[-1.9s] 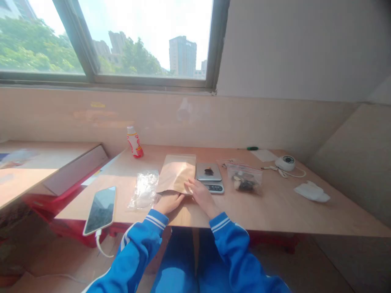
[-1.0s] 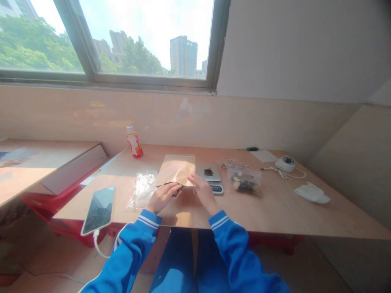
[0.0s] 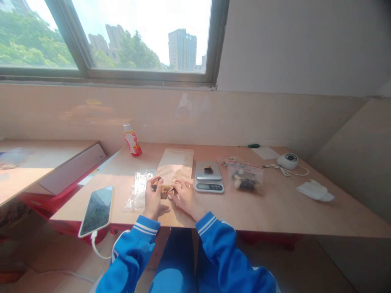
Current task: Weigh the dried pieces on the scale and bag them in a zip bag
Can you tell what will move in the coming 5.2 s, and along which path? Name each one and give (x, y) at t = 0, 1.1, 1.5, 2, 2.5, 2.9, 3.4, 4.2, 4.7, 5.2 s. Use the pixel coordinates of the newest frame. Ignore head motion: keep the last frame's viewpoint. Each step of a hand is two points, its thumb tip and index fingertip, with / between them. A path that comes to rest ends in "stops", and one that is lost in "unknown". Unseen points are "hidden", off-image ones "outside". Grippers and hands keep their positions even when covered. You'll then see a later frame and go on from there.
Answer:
handful of dried slices: (166, 190) (182, 189) stops
left hand: (162, 181)/(160, 178) (177, 179)/(180, 179) (179, 179)/(182, 180) (179, 179)/(184, 180) (180, 180)/(184, 181) (183, 181)/(188, 181) stops
right hand: (172, 193)/(170, 186) (202, 201)/(198, 199) (220, 173)/(219, 172) (218, 175)/(213, 174) (183, 201)/(180, 193) (190, 200)/(187, 195) (196, 183)/(197, 183) (185, 200)/(186, 197) (190, 198)/(190, 196) (220, 163)/(222, 162)

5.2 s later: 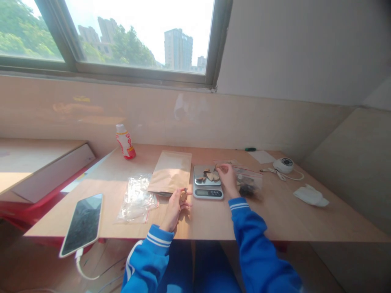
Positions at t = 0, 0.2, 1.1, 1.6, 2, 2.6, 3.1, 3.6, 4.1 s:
handful of dried slices: (184, 199) (183, 199) (209, 175) stops
left hand: (181, 189)/(186, 190) (181, 188)/(186, 190) (181, 189)/(190, 191) (180, 189)/(188, 194) (184, 191)/(187, 193) (184, 191)/(186, 196) (182, 192)/(185, 194) (186, 193)/(190, 193) (185, 203)/(184, 209)
right hand: (218, 167)/(221, 166) (217, 168)/(217, 169) (185, 198)/(183, 197) (205, 172)/(204, 173) (213, 171)/(209, 168) (184, 210)/(181, 202) (184, 208)/(179, 202) (208, 188)/(204, 186) (214, 185)/(209, 183)

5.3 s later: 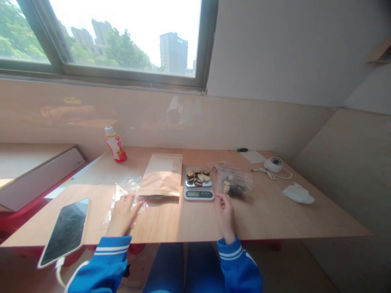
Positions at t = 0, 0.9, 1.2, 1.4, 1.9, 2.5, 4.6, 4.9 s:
clear zip bag with red seal: hidden (205, 184) (210, 208) (208, 212) (191, 187) (182, 188) (181, 193) (181, 193)
right hand: (218, 197)/(214, 196) (202, 200)/(198, 198) (200, 209)/(202, 210) (202, 210)/(202, 212) (215, 190)/(208, 185) (199, 181)/(197, 178) (187, 181)/(186, 173) (189, 182)/(187, 175)

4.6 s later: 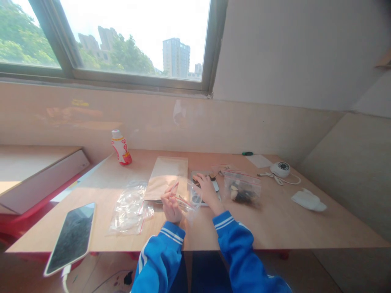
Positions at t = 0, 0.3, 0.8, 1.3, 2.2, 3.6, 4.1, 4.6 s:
handful of dried slices: (200, 178) (199, 180) (201, 182) (200, 178) (185, 204) (178, 195) (182, 196) (187, 196)
right hand: (194, 185)/(192, 177) (196, 187)/(193, 179) (198, 187)/(196, 181) (197, 176)/(198, 170) (204, 179)/(206, 174) (180, 193)/(182, 180) (186, 203)/(194, 183) (201, 190)/(196, 187)

